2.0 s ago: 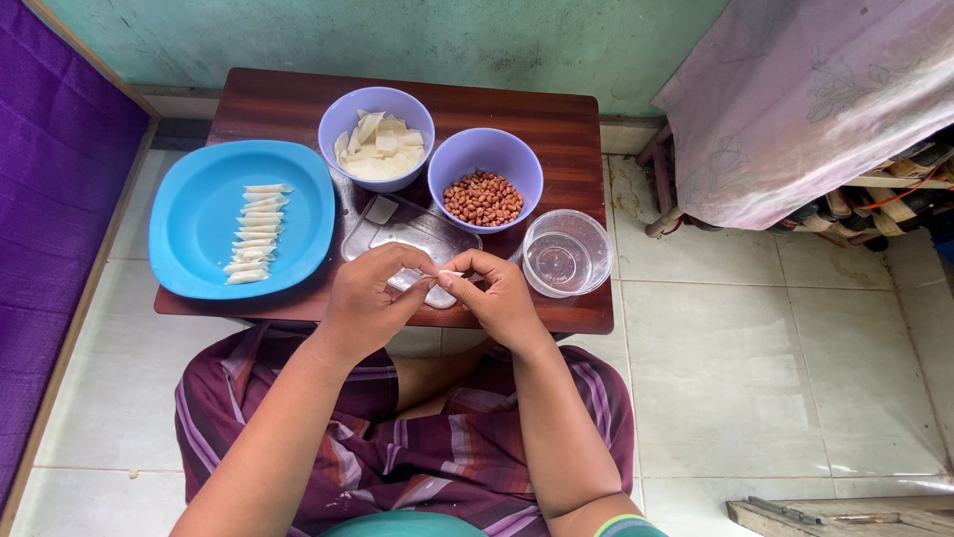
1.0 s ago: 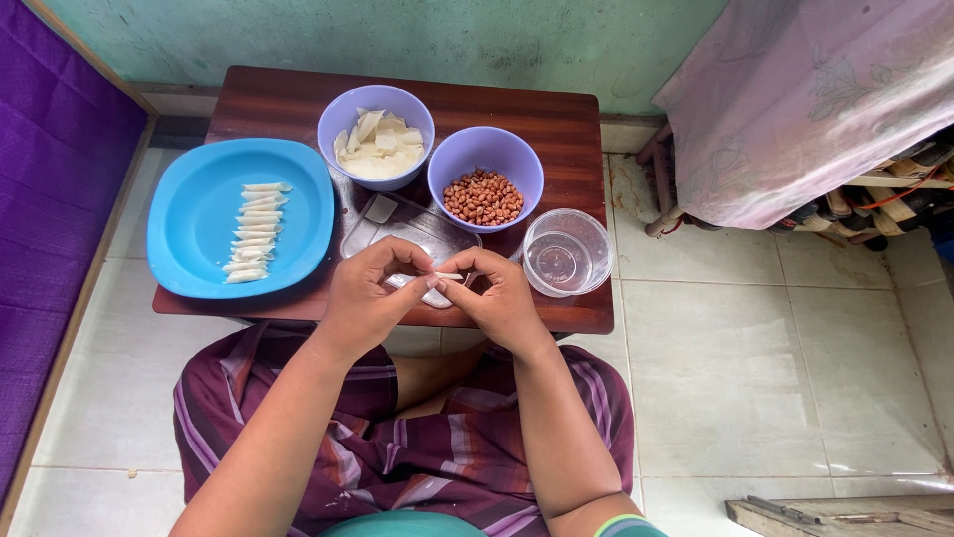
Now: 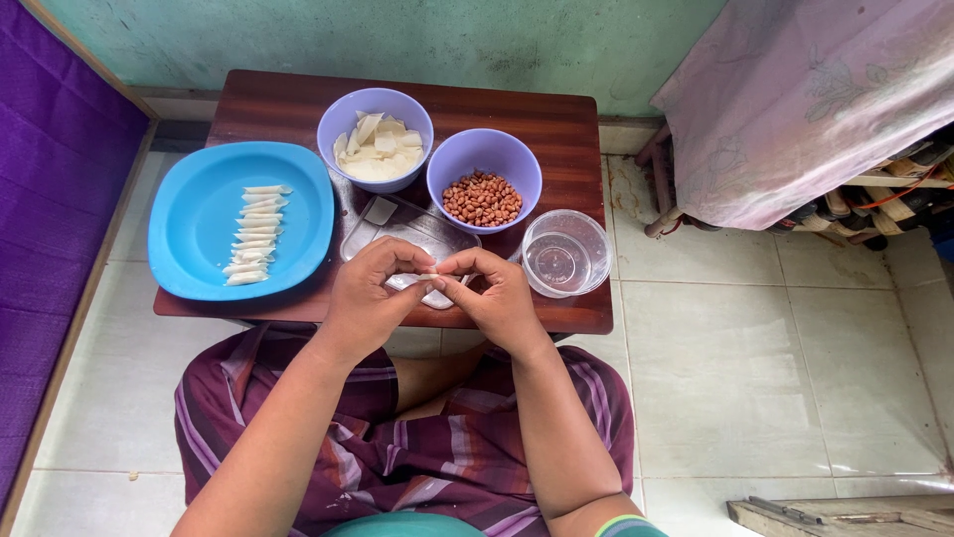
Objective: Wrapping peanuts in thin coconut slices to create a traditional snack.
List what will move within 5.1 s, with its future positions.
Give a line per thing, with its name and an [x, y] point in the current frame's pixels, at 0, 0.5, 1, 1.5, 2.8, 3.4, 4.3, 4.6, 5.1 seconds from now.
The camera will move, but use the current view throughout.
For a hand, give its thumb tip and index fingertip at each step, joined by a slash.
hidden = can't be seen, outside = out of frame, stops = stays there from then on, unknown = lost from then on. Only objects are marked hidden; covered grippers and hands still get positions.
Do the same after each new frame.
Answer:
small white rolled coconut slice: [435, 276] [437, 276] [436, 278] [438, 278] [434, 277] [440, 280] [452, 276] stops
right hand: [432, 285]/[437, 273] [435, 283]/[442, 267] [436, 289]/[437, 272] [436, 290]/[435, 268] [441, 281]/[435, 278] [441, 283]/[437, 272] [443, 278]/[451, 253] stops

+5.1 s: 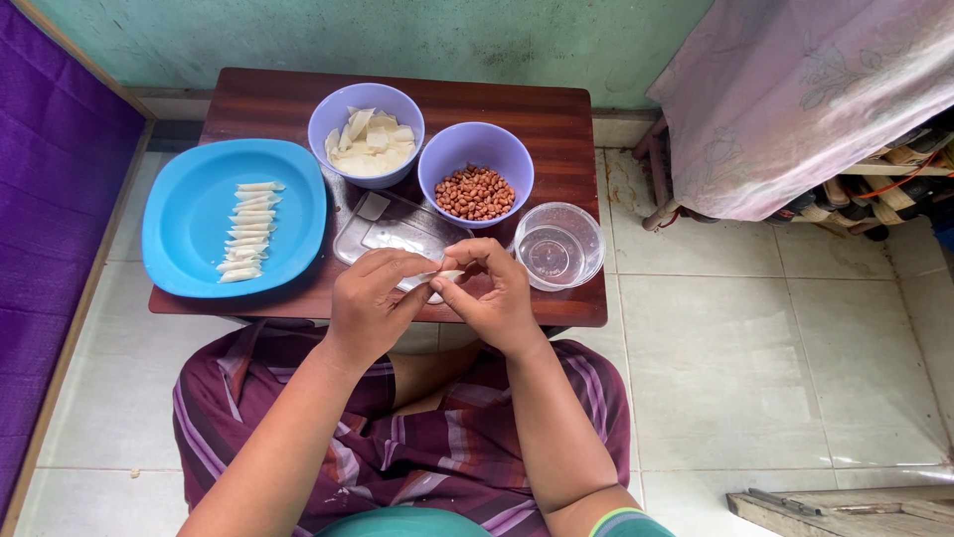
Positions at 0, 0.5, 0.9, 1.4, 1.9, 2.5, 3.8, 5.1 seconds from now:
small white rolled coconut slice: [449, 274] [446, 271] [436, 274] [425, 268] [428, 273] stops
right hand: [433, 280]/[447, 255] [443, 271]/[453, 247] [447, 265]/[438, 240] [466, 273]/[453, 289] [462, 274]/[475, 203] [457, 283]/[468, 212] [466, 270]/[441, 237] [460, 273]/[431, 284]

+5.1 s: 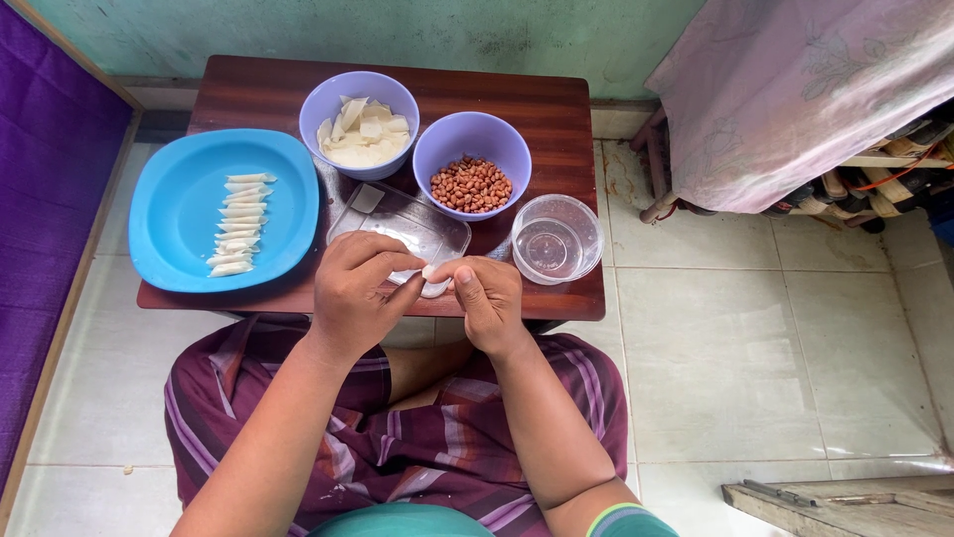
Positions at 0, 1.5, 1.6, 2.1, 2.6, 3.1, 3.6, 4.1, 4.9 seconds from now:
left hand: [423, 266]/[418, 267] [424, 266]/[417, 267] [423, 269]/[416, 267] [424, 270]/[423, 263] [427, 282]/[424, 272] [431, 286]/[428, 275] [432, 287]/[429, 276] [432, 275]/[432, 264] [425, 268]/[424, 260]
right hand: [459, 268]/[428, 279] [422, 275]/[428, 273] [419, 276]/[428, 261] [432, 268]/[435, 253] [430, 272]/[435, 272] [432, 269]/[440, 276] [430, 281]/[441, 263] [430, 279]/[442, 248] [425, 277]/[431, 250]

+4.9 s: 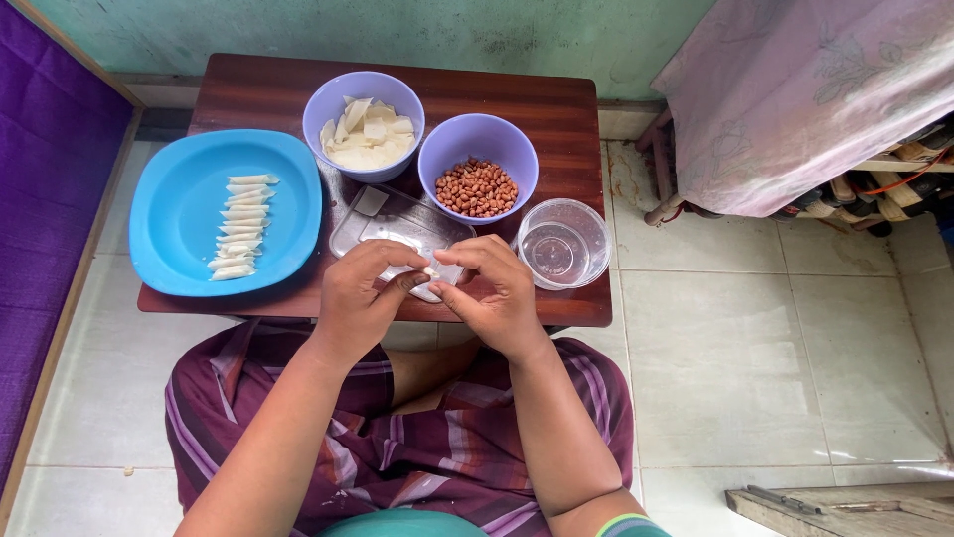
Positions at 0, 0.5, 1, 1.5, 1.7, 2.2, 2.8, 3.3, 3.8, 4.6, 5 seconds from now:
right hand: [428, 282]/[434, 256] [426, 282]/[431, 274] [421, 295]/[447, 305] [419, 301]/[444, 225] [419, 300]/[450, 222] [420, 312]/[455, 320] [419, 305]/[464, 323] [418, 295]/[463, 211] [414, 302]/[443, 310] [414, 299]/[452, 311] [424, 291]/[436, 280]

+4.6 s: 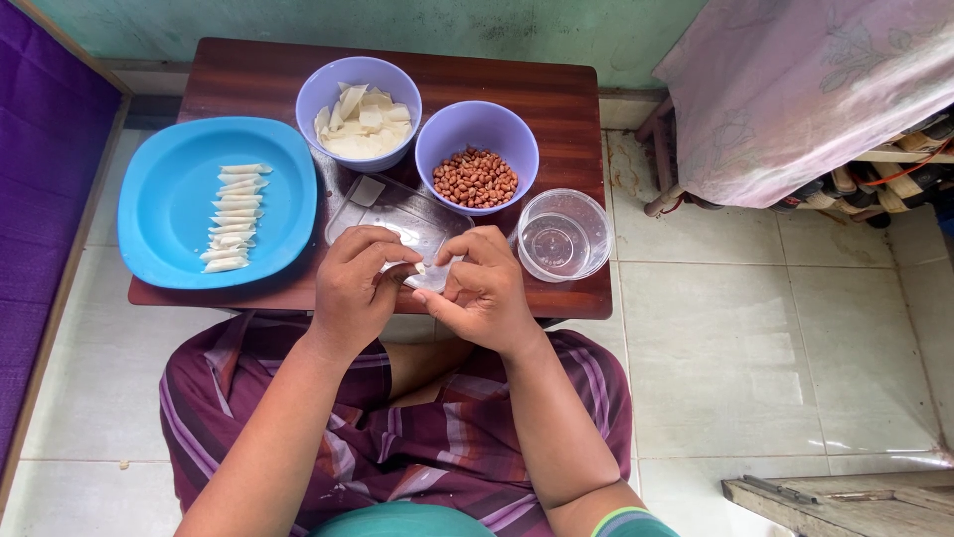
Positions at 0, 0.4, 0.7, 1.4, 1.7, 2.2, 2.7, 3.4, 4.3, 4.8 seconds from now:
small white rolled coconut slice: [419, 267] [416, 266] [416, 266] [418, 268] [417, 268] [411, 265] [416, 263] [420, 246] [402, 255] [405, 257]
right hand: [410, 291]/[449, 303] [420, 283]/[433, 271] [412, 286]/[474, 197] [414, 303]/[445, 310] [411, 300]/[432, 226] [412, 292]/[437, 217] [420, 273]/[425, 261] [430, 254]/[426, 249] [417, 259]/[408, 254] [415, 262]/[411, 259]

